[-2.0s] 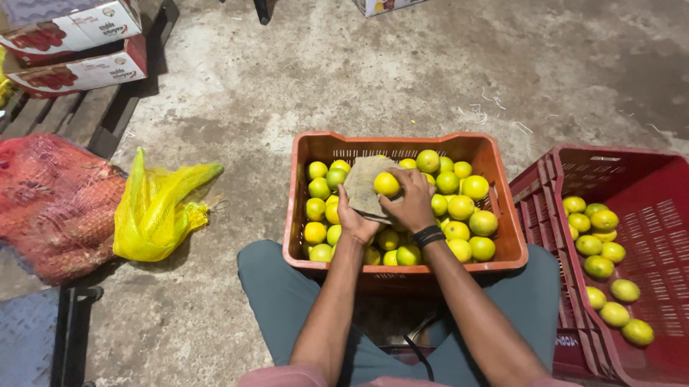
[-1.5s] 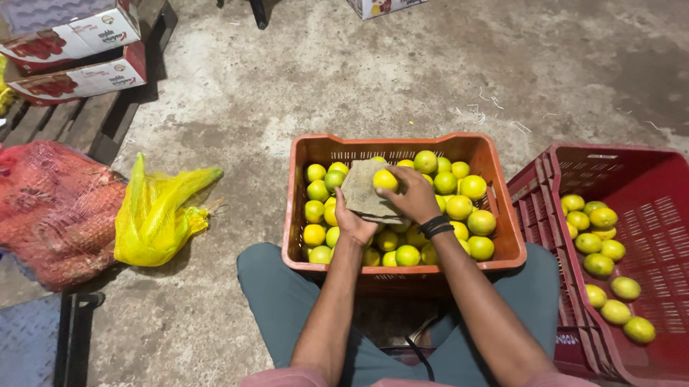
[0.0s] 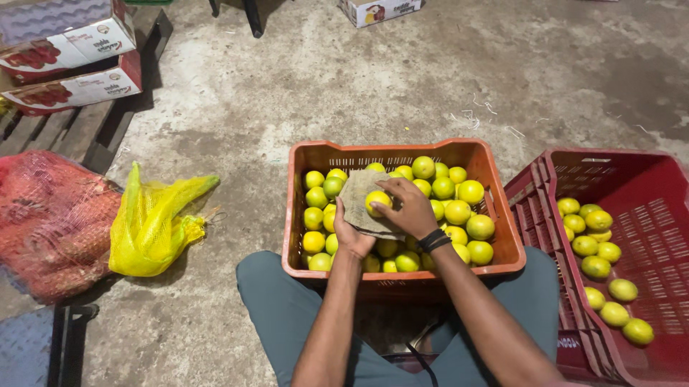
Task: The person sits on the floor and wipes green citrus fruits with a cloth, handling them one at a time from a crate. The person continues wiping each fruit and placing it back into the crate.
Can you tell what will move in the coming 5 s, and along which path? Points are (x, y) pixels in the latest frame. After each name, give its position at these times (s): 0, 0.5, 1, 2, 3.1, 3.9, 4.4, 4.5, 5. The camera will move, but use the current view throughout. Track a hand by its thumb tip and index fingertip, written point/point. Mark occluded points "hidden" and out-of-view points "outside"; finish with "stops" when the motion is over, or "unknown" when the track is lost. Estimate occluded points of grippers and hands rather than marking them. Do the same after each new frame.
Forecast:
yellow citrus fruit: (378, 203) (381, 211) (378, 211) (390, 202) (379, 211) (379, 211) (391, 193) (391, 204) (387, 195)
right hand: (374, 207)/(379, 185) (376, 220)/(371, 197) (369, 213)/(373, 191) (380, 215)/(394, 191) (372, 212)/(383, 191) (373, 225)/(374, 200) (380, 197)/(393, 181) (380, 202)/(395, 191) (378, 202)/(391, 183)

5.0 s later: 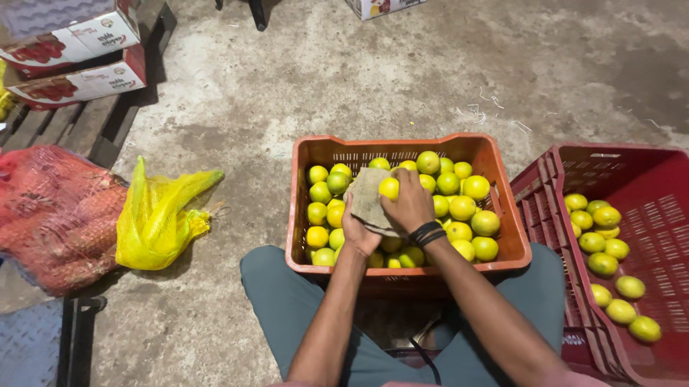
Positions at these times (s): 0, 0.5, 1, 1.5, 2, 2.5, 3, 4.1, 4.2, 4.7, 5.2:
grey-beige folded cloth: (371, 201) (374, 204) (374, 204) (375, 207) (372, 204) (371, 204) (372, 202) (375, 202) (376, 198) (382, 188) (378, 183)
yellow citrus fruit: (390, 189) (390, 192) (388, 199) (389, 198) (386, 190) (385, 188) (386, 201) (390, 195) (387, 207) (382, 214) (386, 193)
right hand: (380, 196)/(393, 176) (383, 206)/(390, 180) (386, 215)/(389, 177) (386, 214)/(384, 184) (380, 209)/(382, 180) (377, 202)/(382, 179) (380, 214)/(379, 190) (383, 206)/(388, 183) (381, 209)/(385, 189) (378, 222)/(378, 201) (378, 209)/(386, 180)

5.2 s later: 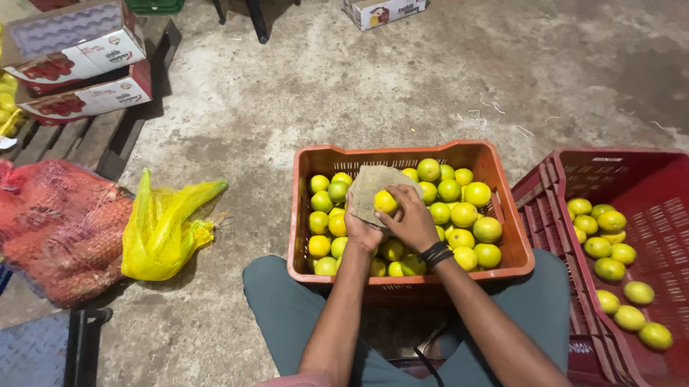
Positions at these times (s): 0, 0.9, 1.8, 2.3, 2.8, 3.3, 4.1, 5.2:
grey-beige folded cloth: (378, 191) (382, 202) (377, 197) (376, 202) (374, 193) (376, 196) (373, 209) (377, 214)
yellow citrus fruit: (385, 201) (422, 205) hidden hidden hidden hidden hidden hidden
yellow-green citrus fruit: (428, 170) (428, 170) (426, 169) (382, 187) (370, 209) (384, 221) (384, 196) (388, 223)
left hand: (348, 195)/(374, 182) (342, 198)/(369, 183) (331, 202)/(360, 182) (332, 200)/(360, 180) (340, 199)/(363, 185) (344, 198)/(367, 184) (350, 198)/(371, 184) (361, 205)/(383, 198)
right hand: (378, 216)/(385, 188) (412, 218)/(421, 192) (427, 173)/(435, 157) (395, 178)/(392, 166) (374, 224)/(365, 199) (383, 235)/(374, 206) (387, 211)/(375, 187) (388, 235)/(378, 208)

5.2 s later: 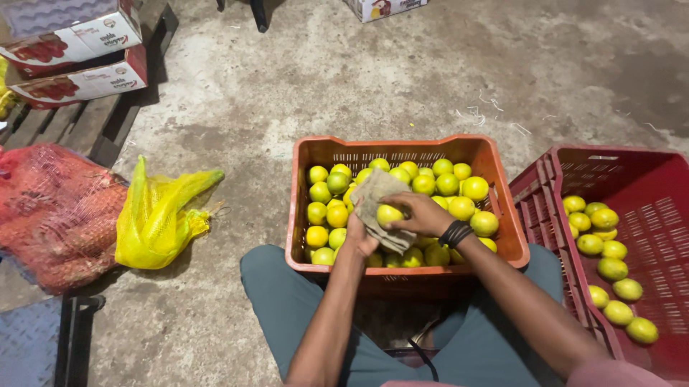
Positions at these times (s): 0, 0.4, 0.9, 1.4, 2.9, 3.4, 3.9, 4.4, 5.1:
yellow-green citrus fruit: (390, 215) (386, 210) (385, 205) (385, 205) (382, 202) (382, 208) (384, 212) (384, 212) (388, 198)
left hand: (362, 196)/(384, 190) (354, 194)/(377, 186) (354, 194)/(375, 183) (356, 196)/(373, 182) (349, 194)/(367, 178) (350, 198)/(368, 182) (351, 198)/(370, 185) (359, 196)/(378, 186) (360, 199)/(375, 188)
right hand: (390, 227)/(380, 199) (382, 219)/(384, 195) (384, 220)/(383, 191) (387, 220)/(386, 191) (377, 218)/(377, 184) (383, 223)/(371, 191) (380, 225)/(373, 200) (384, 226)/(377, 197) (385, 216)/(377, 184)

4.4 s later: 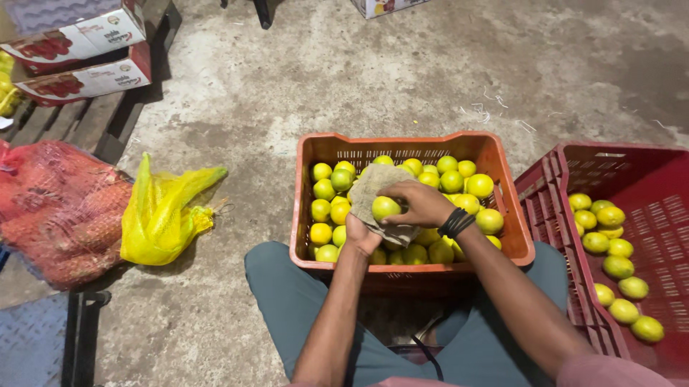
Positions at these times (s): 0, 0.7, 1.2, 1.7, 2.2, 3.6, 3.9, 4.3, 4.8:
yellow-green citrus fruit: (386, 209) (391, 194) (390, 192) (391, 191) (390, 192) (390, 191) (391, 202) (387, 203) (392, 196)
right hand: (387, 223)/(380, 194) (388, 212)/(380, 181) (384, 210)/(394, 176) (391, 207)/(389, 178) (394, 208)/(387, 180) (388, 209)/(392, 177) (387, 215)/(393, 186) (380, 222)/(381, 191) (388, 214)/(386, 184)

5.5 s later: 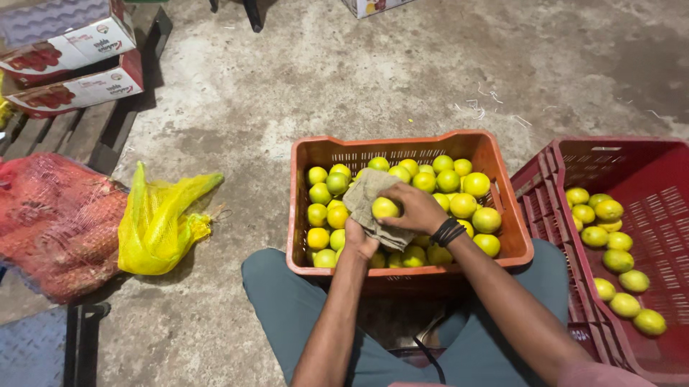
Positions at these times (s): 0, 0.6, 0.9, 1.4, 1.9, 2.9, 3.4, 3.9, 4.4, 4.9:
yellow-green citrus fruit: (385, 210) (382, 208) (384, 211) (385, 196) (388, 200) (619, 227) hidden hidden hidden hidden
bright yellow citrus fruit: (476, 185) (476, 185) (476, 185) (476, 185) (476, 185) (476, 185) (470, 183) (425, 189) (382, 204) (377, 197)
left hand: (360, 200)/(374, 190) (360, 198)/(377, 188) (360, 198)/(376, 188) (357, 200)/(376, 187) (353, 201)/(372, 187) (340, 201)/(357, 184) (342, 201)/(359, 185) (347, 198)/(366, 183) stops
right hand: (380, 223)/(378, 196) (379, 223)/(382, 194) (382, 226)/(382, 196) (380, 209)/(389, 179) (391, 218)/(385, 188) (632, 226)/(625, 225) (477, 192)/(464, 170) (429, 207)/(424, 174) (381, 218)/(381, 192) (380, 218)/(383, 184)

